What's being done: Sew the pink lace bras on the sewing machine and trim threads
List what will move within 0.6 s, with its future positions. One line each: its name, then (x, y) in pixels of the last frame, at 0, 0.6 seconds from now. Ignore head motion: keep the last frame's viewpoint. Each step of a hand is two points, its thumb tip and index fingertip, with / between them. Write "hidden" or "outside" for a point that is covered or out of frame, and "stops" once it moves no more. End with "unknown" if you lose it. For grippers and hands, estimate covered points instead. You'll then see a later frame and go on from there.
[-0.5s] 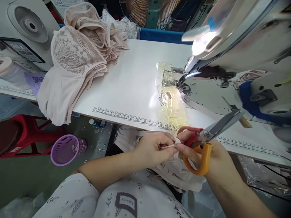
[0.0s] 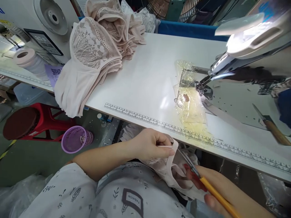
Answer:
scissors with red and orange handles: (196, 171) (189, 169)
right hand: (205, 200)/(198, 189) (183, 178)/(193, 184)

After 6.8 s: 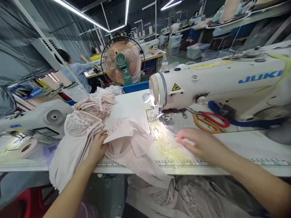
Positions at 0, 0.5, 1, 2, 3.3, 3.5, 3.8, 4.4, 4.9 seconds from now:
pink lace bra: (130, 145) (130, 140) (129, 136) (128, 139) (128, 136) (128, 136) (128, 135) stops
right hand: (177, 137)/(179, 140) (154, 147)/(154, 141) (145, 131)/(148, 118) (160, 133)/(162, 135) (172, 161)/(167, 150) (173, 161)/(167, 150) (172, 158)/(166, 149) (162, 152)/(155, 139) (170, 148)/(165, 145)

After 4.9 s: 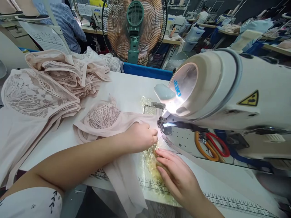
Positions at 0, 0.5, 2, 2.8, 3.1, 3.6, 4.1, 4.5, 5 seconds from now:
pink lace bra: (113, 127) (112, 126) (111, 149) (118, 150) (114, 152) (118, 154) (120, 153) stops
left hand: (147, 139)/(150, 139) (148, 133)/(149, 133) (100, 111)/(94, 115) (150, 125)/(148, 125) (148, 146)/(149, 136) (153, 142)/(153, 128) (158, 141)/(153, 128) (157, 142)/(154, 130) (157, 145)/(155, 132)
right hand: (162, 168)/(157, 162) (161, 167)/(156, 163) (166, 149)/(159, 151) (141, 157)/(133, 150) (153, 168)/(145, 159) (157, 173)/(149, 162) (160, 171)/(154, 160) (162, 173)/(155, 162) (163, 173)/(156, 163)

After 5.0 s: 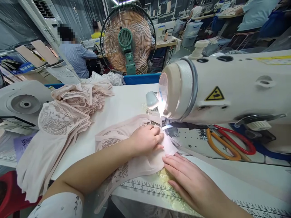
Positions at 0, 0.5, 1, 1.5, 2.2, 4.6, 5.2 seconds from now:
pink lace bra: (129, 162) (129, 162) (122, 136) (120, 133) (117, 125) (122, 105) (122, 105)
pink lace bra: hidden hidden hidden hidden hidden outside (113, 145)
left hand: (164, 149)/(161, 136) (164, 148)/(161, 136) (164, 152)/(159, 146) (156, 152)/(163, 150) (155, 138)/(160, 138) outside/(149, 199) (93, 126)/(94, 123)
right hand: (171, 177)/(164, 167) (171, 177)/(163, 166) (172, 169)/(164, 157) (168, 168)/(163, 154) (169, 167)/(163, 152) unknown

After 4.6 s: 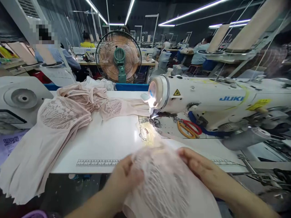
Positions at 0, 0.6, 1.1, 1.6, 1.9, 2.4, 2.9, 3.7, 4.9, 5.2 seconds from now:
pink lace bra: (164, 182) (115, 135) (119, 129) (116, 130) (116, 128) (115, 127) (117, 126) (117, 124) (118, 139) (129, 145)
left hand: (143, 174)/(149, 159) (96, 120)/(96, 119) (149, 138)/(153, 138) (153, 143)/(151, 133) (155, 136)/(150, 127) (153, 133)/(150, 126) (149, 137)/(152, 135) (145, 128)/(149, 127) (101, 124)/(103, 122) (114, 121)/(109, 126)

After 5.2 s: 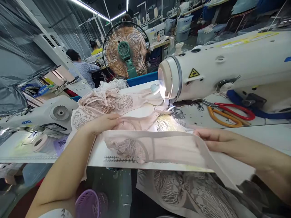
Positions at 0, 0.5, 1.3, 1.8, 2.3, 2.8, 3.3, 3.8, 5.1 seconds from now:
pink lace bra: (143, 142) (137, 131) (132, 121) (135, 127) (134, 125) (133, 122) (133, 120) (133, 122) (133, 124)
pink elastic strip scrap: (221, 171) (137, 164) (146, 157) (129, 177) outside hidden hidden hidden hidden
left hand: (125, 120)/(122, 125) (129, 114)/(128, 115) (159, 129)/(155, 132) (126, 181)/(132, 179) (85, 216)/(83, 213) (163, 131)/(172, 128) (167, 127)/(167, 125) (169, 129)/(170, 126) (176, 131)/(170, 122)
right hand: (196, 135)/(196, 145) (166, 148)/(161, 140) (165, 148)/(158, 136) (164, 145)/(158, 135) unknown

